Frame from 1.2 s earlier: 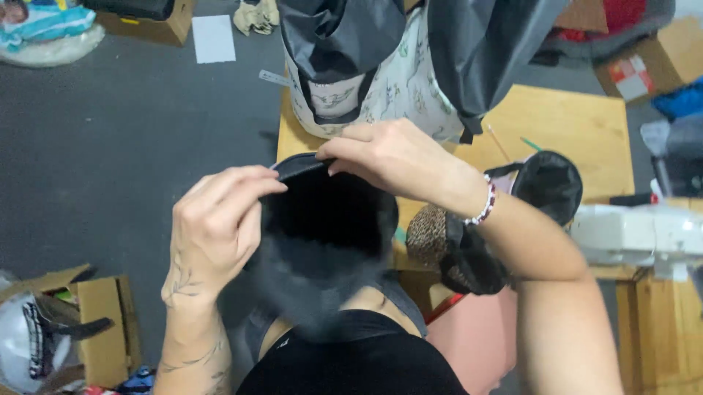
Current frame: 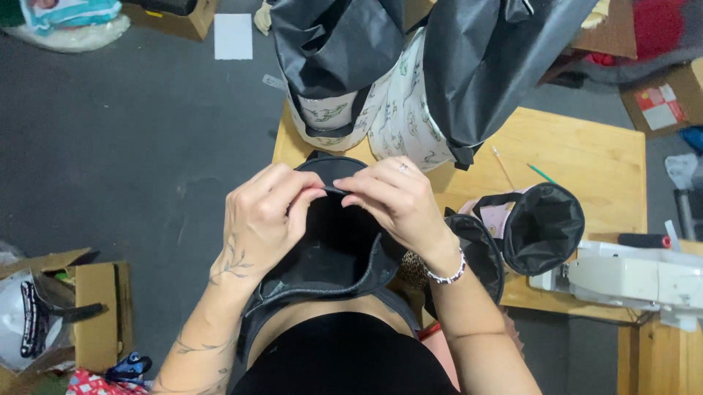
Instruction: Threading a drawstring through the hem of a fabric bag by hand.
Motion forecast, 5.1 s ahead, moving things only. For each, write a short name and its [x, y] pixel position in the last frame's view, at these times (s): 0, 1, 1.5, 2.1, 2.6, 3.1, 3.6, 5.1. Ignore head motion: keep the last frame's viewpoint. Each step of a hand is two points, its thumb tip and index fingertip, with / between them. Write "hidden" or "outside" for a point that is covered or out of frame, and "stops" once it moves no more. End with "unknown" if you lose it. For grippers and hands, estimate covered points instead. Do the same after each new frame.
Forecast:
black fabric bag: [327, 236] [319, 220] [331, 214] [336, 210] [335, 218] [334, 223] [339, 210] [395, 260]
left hand: [322, 186]/[323, 187] [324, 183]/[331, 183] [316, 168]/[315, 164] [325, 171]/[326, 168] [316, 193]/[325, 189] [323, 189]/[330, 182] [322, 170]/[328, 165] [388, 229]/[397, 226]
right hand: [342, 195]/[339, 183] [335, 185]/[335, 181] [367, 173]/[358, 177] [384, 177]/[380, 163] [355, 173]/[349, 179] [330, 191]/[328, 171] [367, 173]/[357, 175] [410, 211]/[402, 217]

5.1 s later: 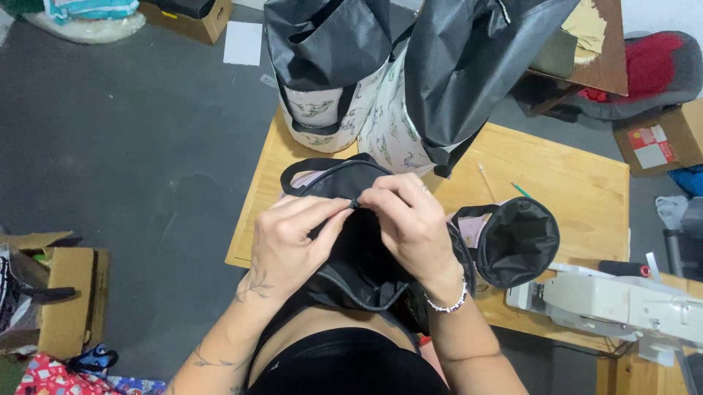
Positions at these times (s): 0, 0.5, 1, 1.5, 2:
left hand: [346, 207]/[354, 205] [331, 208]/[334, 214] [295, 189]/[296, 196] [349, 203]/[347, 206] [340, 213]/[349, 207]
right hand: [372, 193]/[363, 199] [365, 210]/[352, 212] [392, 217]/[383, 216] [372, 208]/[364, 197] [377, 192]/[373, 195]

